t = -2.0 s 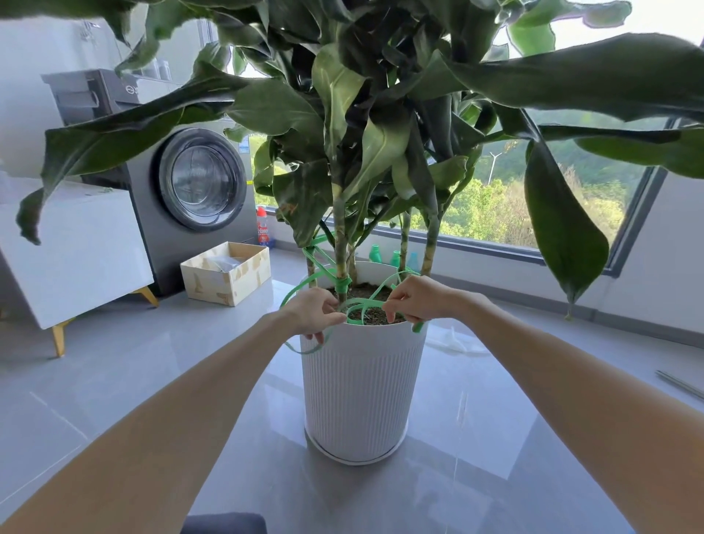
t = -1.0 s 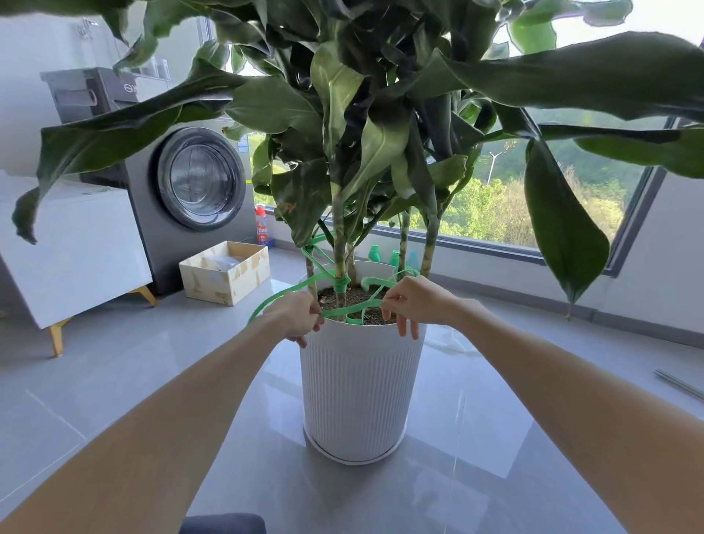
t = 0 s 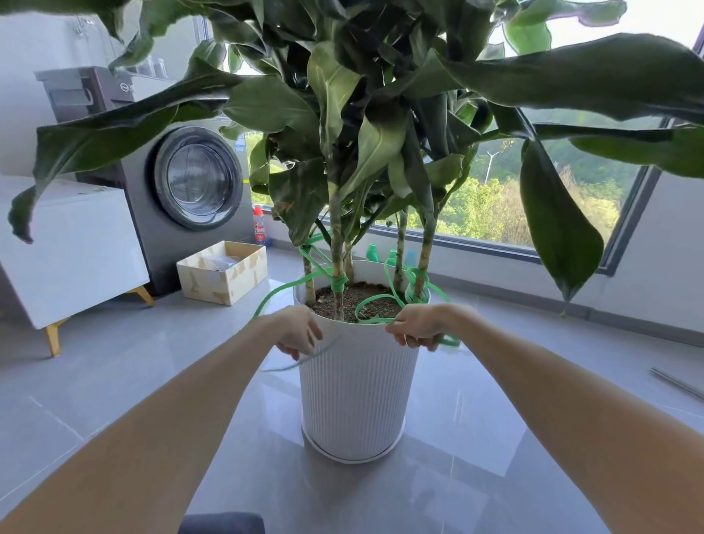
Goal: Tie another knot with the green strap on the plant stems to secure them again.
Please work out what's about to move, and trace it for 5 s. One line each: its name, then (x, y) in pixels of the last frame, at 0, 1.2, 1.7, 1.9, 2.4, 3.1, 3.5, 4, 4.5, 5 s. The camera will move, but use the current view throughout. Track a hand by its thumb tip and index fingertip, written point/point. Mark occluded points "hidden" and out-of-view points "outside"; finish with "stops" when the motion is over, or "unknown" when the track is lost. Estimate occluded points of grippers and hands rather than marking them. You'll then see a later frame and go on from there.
green strap: (376, 319) (352, 337) (370, 321) (374, 319) (374, 310) (366, 309) (373, 307) (378, 297) (378, 295) (377, 287)
left hand: (310, 345)/(319, 336) (276, 339)/(278, 350) (357, 332)/(349, 327) (360, 312)/(364, 329) (328, 327)/(330, 344) (338, 286)/(333, 283) stops
right hand: (385, 326)/(403, 343) (404, 345)/(419, 359) (386, 325)/(390, 344) (387, 326)/(393, 345) (393, 321)/(394, 329) (375, 314)/(379, 315) (391, 297)/(392, 303) (425, 264)/(423, 268) (415, 285)/(421, 284) (407, 233)/(394, 234)

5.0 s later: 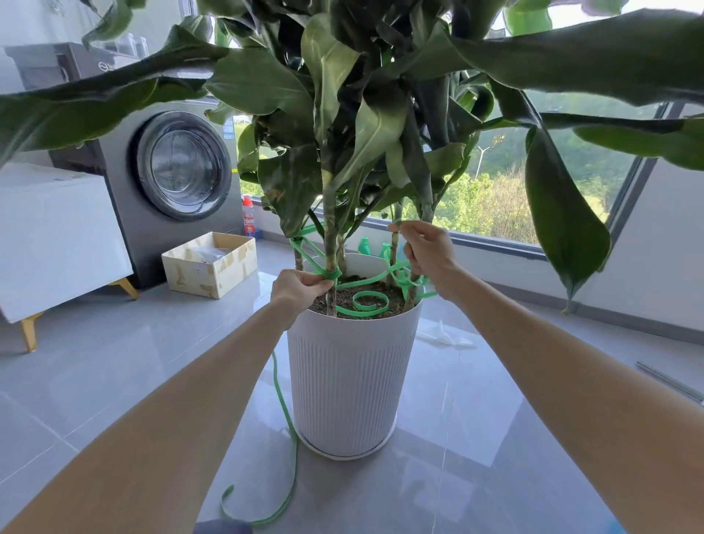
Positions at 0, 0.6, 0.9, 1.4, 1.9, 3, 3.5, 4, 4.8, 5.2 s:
green strap: (372, 282) (369, 285) (372, 286) (372, 285) (377, 289) (381, 289) (378, 297) (331, 278) (362, 275) (374, 276)
left hand: (333, 281)/(326, 280) (332, 279)/(325, 279) (333, 279)/(326, 279) (333, 279)/(325, 278) (333, 280)/(325, 279) (331, 280)/(325, 279) (331, 282)/(331, 275) (305, 289)/(308, 296) (325, 286)/(329, 284) (341, 284)/(330, 299)
right hand: (403, 226)/(390, 226) (394, 265)/(398, 288) (424, 286)/(426, 290) (412, 279)/(412, 292) (394, 262)/(406, 269) (381, 316)/(385, 327) (375, 275)/(374, 277) (357, 272)/(350, 264) (381, 273)/(385, 283) (406, 267)/(413, 283)

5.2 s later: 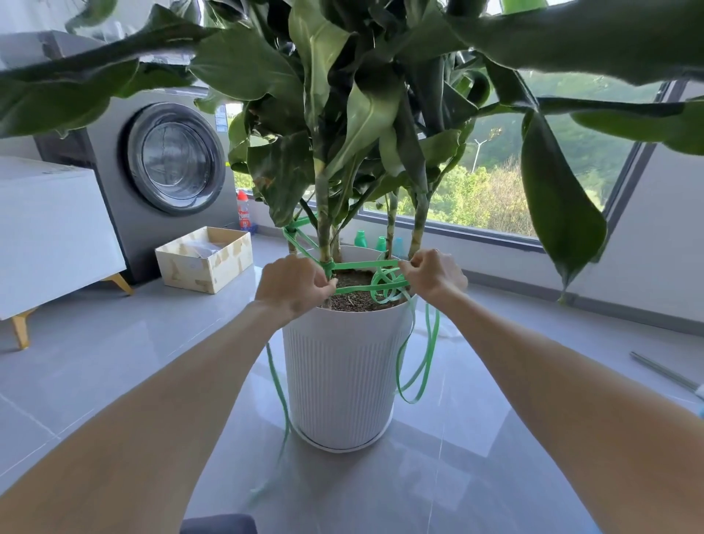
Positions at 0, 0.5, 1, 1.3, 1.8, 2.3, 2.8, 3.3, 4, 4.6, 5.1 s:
green strap: (368, 268) (390, 273) (394, 272) (394, 268) (394, 270) (392, 270) (394, 272) (396, 270) (396, 265) (388, 268) (380, 266)
left hand: (336, 276)/(324, 291) (375, 268)/(381, 258) (382, 255)/(381, 259) (382, 250)/(382, 258) (382, 249)/(382, 255) (381, 249)/(381, 255) (383, 255)/(383, 256) (382, 257)/(381, 258) (366, 267)/(375, 248) (349, 271)/(356, 261) (326, 282)/(333, 275)
right hand: (402, 258)/(408, 274) (411, 263)/(415, 265) (426, 253)/(412, 254) (429, 242)/(398, 256) (427, 242)/(406, 257) (423, 247)/(397, 254) (410, 251)/(406, 255) (416, 249)/(426, 263) (424, 255)/(450, 264) (430, 285)/(424, 305) (431, 310)/(430, 331)

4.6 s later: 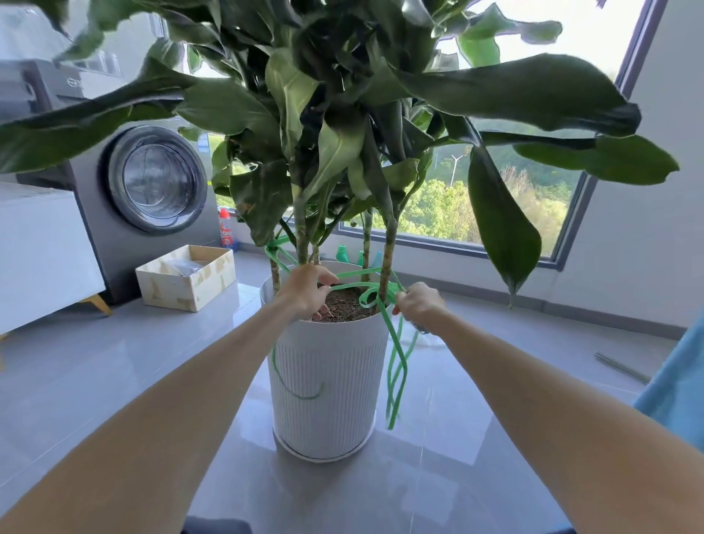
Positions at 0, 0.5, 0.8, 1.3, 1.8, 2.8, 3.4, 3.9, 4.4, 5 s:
green strap: (363, 281) (354, 279) (357, 279) (364, 278) (366, 280) (360, 284) (351, 283) (347, 283) stops
left hand: (327, 285)/(334, 276) (305, 295)/(312, 289) (314, 290)/(320, 284) (381, 293)/(380, 308) (371, 296)/(376, 308) (342, 296)/(342, 305) (312, 297)/(305, 302) (303, 295)/(299, 304) (297, 289)/(293, 294) (299, 290)/(294, 295)
right hand: (401, 296)/(397, 314) (402, 318)/(401, 337) (382, 343)/(391, 355) (380, 386)/(382, 408) (397, 386)/(393, 386) (380, 352)/(398, 370) (384, 383)/(407, 394) (354, 384)/(354, 379) (379, 299)/(379, 260) (384, 302)/(384, 271)

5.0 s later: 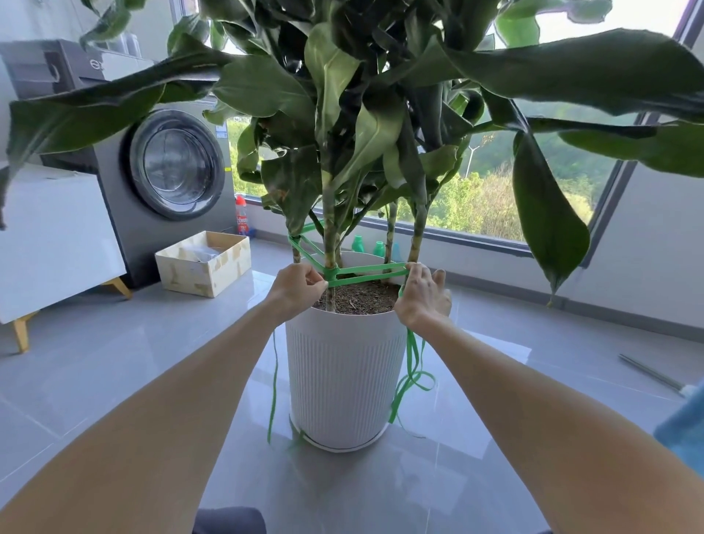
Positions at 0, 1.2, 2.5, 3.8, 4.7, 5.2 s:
left hand: (325, 281)/(319, 285) (320, 277)/(314, 283) (315, 283)/(310, 285) (316, 278)/(320, 276) (328, 273)/(329, 273) (329, 275)/(340, 273)
right hand: (410, 295)/(411, 263) (408, 290)/(414, 275) (404, 283)/(406, 269) (407, 283)/(405, 267) (404, 279)/(395, 264) (399, 279)/(391, 267)

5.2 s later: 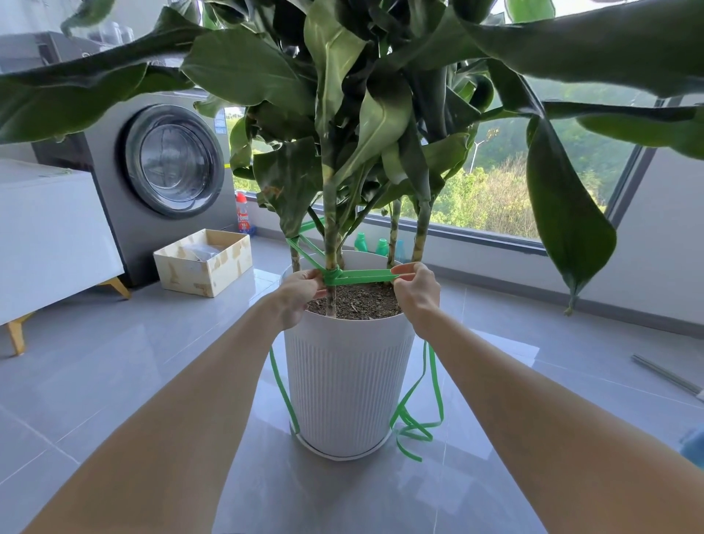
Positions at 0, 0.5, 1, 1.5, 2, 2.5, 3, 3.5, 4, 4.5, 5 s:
green strap: (363, 276) (364, 277) (364, 276) (355, 277) (343, 278) (370, 276) stops
left hand: (328, 277)/(340, 275) (332, 276)/(340, 273) (324, 276)/(346, 280) (323, 276)/(316, 272) (288, 301)/(293, 296) (317, 290)/(325, 276) (341, 290)/(328, 279) (336, 278)/(347, 276) (336, 277)/(348, 274) (331, 278)/(345, 273) (327, 286)/(336, 281)
right hand: (404, 281)/(395, 268) (407, 279)/(398, 266) (408, 282)/(398, 269) (386, 267)/(371, 258) (373, 277)/(341, 256) (435, 257)/(429, 250) (437, 248)/(395, 266) (422, 260)/(399, 262) (414, 259)/(389, 257) (411, 254)/(411, 252) (407, 267)/(419, 265)

